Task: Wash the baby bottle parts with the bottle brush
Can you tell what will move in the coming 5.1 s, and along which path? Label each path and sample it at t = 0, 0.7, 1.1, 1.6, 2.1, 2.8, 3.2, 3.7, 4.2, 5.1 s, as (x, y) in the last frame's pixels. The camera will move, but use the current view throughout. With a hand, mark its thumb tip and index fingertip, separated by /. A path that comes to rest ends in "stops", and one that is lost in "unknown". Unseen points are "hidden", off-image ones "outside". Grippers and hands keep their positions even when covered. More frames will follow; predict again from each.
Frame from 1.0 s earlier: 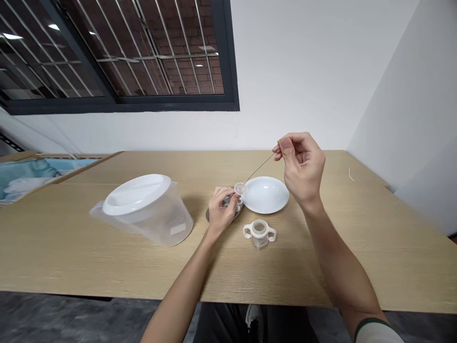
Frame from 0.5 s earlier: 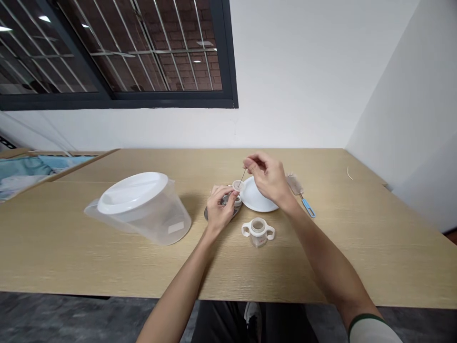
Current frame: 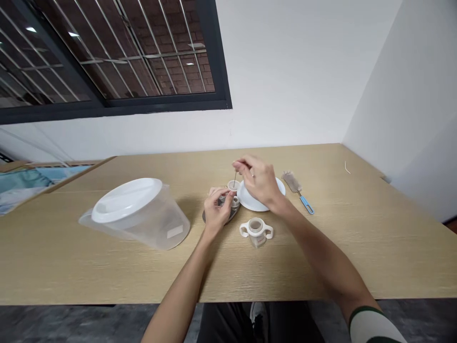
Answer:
thin wire straw brush: (234, 181) (251, 165) (246, 169) (240, 175) (234, 180) (238, 177) (260, 158) (240, 171) (227, 183) (243, 166)
right hand: (236, 163)/(236, 169) (271, 135)/(267, 143) (261, 141)/(260, 147) (252, 151)/(251, 156) (240, 160)/(240, 165) (244, 156)/(245, 161) (293, 125)/(289, 131) (252, 147)/(252, 152) (227, 173)/(228, 178) (262, 143)/(260, 149)

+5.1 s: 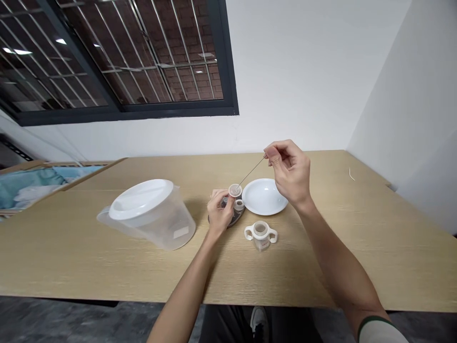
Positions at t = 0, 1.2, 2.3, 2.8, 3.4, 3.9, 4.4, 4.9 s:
thin wire straw brush: (253, 170) (238, 184) (254, 169) (254, 170) (242, 182) (241, 183) (253, 178) (266, 167)
bottle straw with round cap: (235, 191) (237, 189) (239, 191) (239, 191) (236, 190) (239, 189) (244, 191) (242, 191)
left hand: (234, 195)/(234, 194) (236, 195)/(237, 193) (237, 196)/(237, 195) (237, 195)/(236, 194) (235, 194)/(234, 194) (237, 194)/(239, 195) (244, 198)/(246, 200) (242, 197)/(244, 197)
right hand: (271, 149)/(268, 155) (240, 174)/(240, 179) (270, 147)/(270, 152) (272, 146)/(270, 152) (248, 165)/(250, 170) (243, 175)/(244, 179) (260, 158)/(260, 165) (295, 133)/(294, 142)

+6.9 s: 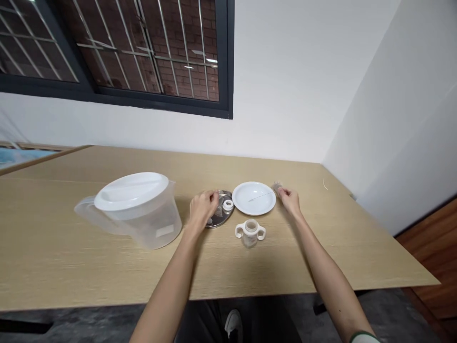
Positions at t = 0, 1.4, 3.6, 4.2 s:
blue-handled bottle brush: (281, 191) (293, 179) hidden (279, 201)
baby bottle with white handles: (250, 232) (227, 199) (231, 203) (228, 200)
left hand: (217, 192)/(216, 200) (234, 199)/(230, 188) (238, 209)/(238, 193) (241, 206)/(233, 188)
right hand: (279, 189)/(277, 192) (296, 187)/(293, 188) unknown

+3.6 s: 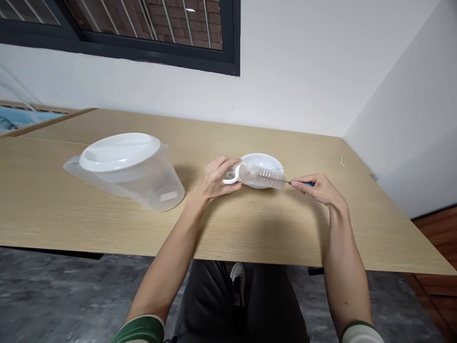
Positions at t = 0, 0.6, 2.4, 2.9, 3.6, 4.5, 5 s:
blue-handled bottle brush: hidden (289, 171) (283, 185) (278, 183) (280, 180) (280, 186) (281, 188)
left hand: (240, 181)/(240, 164) (242, 177)/(234, 157) (243, 181)/(245, 170) (245, 183)/(246, 170) (243, 183)/(243, 165) (238, 179)/(244, 170) (240, 180)/(247, 172)

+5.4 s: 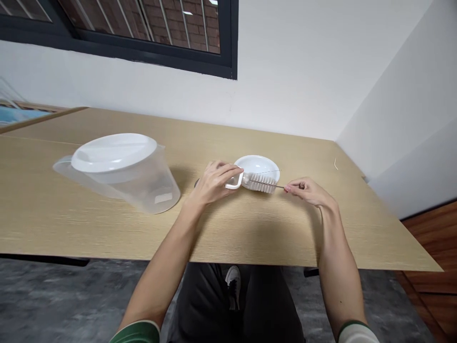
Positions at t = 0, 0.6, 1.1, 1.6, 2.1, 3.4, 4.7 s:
blue-handled bottle brush: (275, 186) (279, 187) (276, 188) (273, 184) (273, 184) (294, 182) (296, 183)
baby bottle with white handles: (231, 177) (231, 178) (232, 177) (231, 176) (231, 176) (220, 164) (243, 150)
left hand: (237, 181)/(242, 171) (236, 181)/(243, 172) (235, 179)/(244, 172) (236, 180)/(243, 172) (236, 179)/(242, 171) (231, 170)/(221, 152) (255, 154)/(261, 152)
right hand: (286, 189)/(285, 195) (289, 189)/(286, 195) (286, 188)/(286, 198) (282, 187)/(280, 190) (280, 188)/(280, 195) (297, 178)/(301, 178) (305, 173)/(303, 173)

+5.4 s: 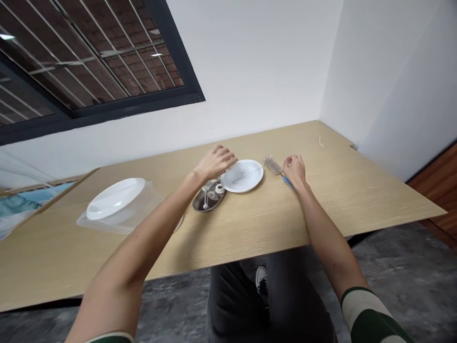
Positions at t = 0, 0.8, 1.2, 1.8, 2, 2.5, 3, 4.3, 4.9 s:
baby bottle with white handles: (225, 167) (223, 163) (230, 206) (233, 209) stops
bottle straw with round cap: (206, 192) (206, 192) (206, 192) (206, 192) (206, 192) (205, 192) (186, 181) (228, 201) (231, 203)
left hand: (230, 162)/(237, 158) (231, 171)/(231, 156) (235, 212)/(227, 197) (206, 201)/(203, 187) (195, 180)/(194, 180) (205, 189)/(206, 189) (192, 183)/(188, 181) (230, 208)/(231, 195) (219, 195)/(211, 191)

